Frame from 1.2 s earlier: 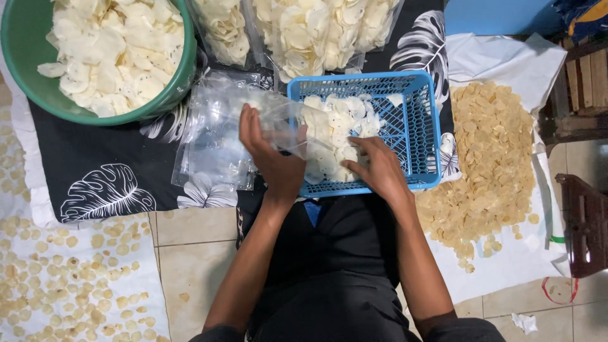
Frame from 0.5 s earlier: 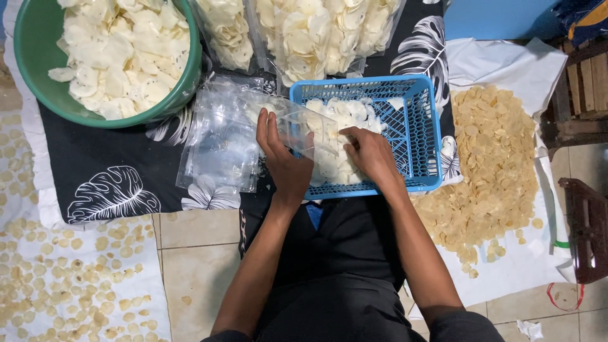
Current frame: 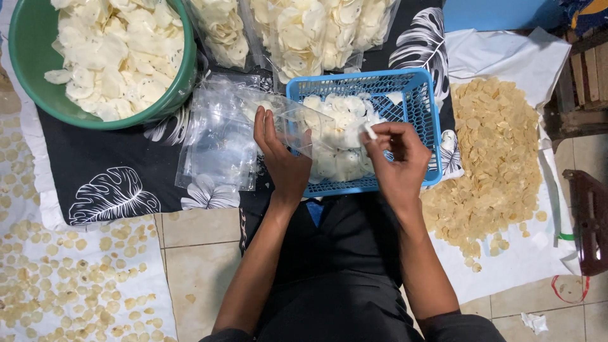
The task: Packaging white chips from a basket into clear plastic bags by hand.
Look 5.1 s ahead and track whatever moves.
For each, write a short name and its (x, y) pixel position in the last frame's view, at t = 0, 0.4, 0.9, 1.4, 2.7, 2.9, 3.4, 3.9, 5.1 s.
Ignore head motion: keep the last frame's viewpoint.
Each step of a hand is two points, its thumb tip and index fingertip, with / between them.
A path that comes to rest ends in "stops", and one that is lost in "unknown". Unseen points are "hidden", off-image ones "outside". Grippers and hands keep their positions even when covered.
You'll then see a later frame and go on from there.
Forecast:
white chip: hidden hidden hidden hidden hidden hidden hidden (373, 134) (346, 142)
right hand: (367, 135)/(374, 128) (367, 129)/(366, 122) (344, 139)/(343, 127) (370, 139)/(372, 124) (340, 140)/(332, 129) (373, 130)/(371, 116) (366, 138)/(361, 126) (370, 138)/(374, 131) (339, 147)/(350, 132)

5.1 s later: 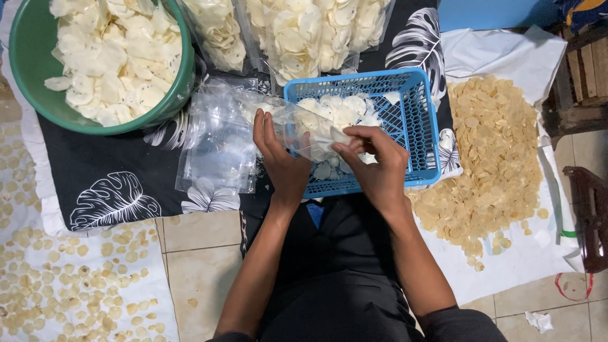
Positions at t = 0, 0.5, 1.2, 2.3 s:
right hand: (335, 144)/(346, 129) (367, 144)/(373, 129) (378, 132)/(377, 124) (339, 138)/(335, 121)

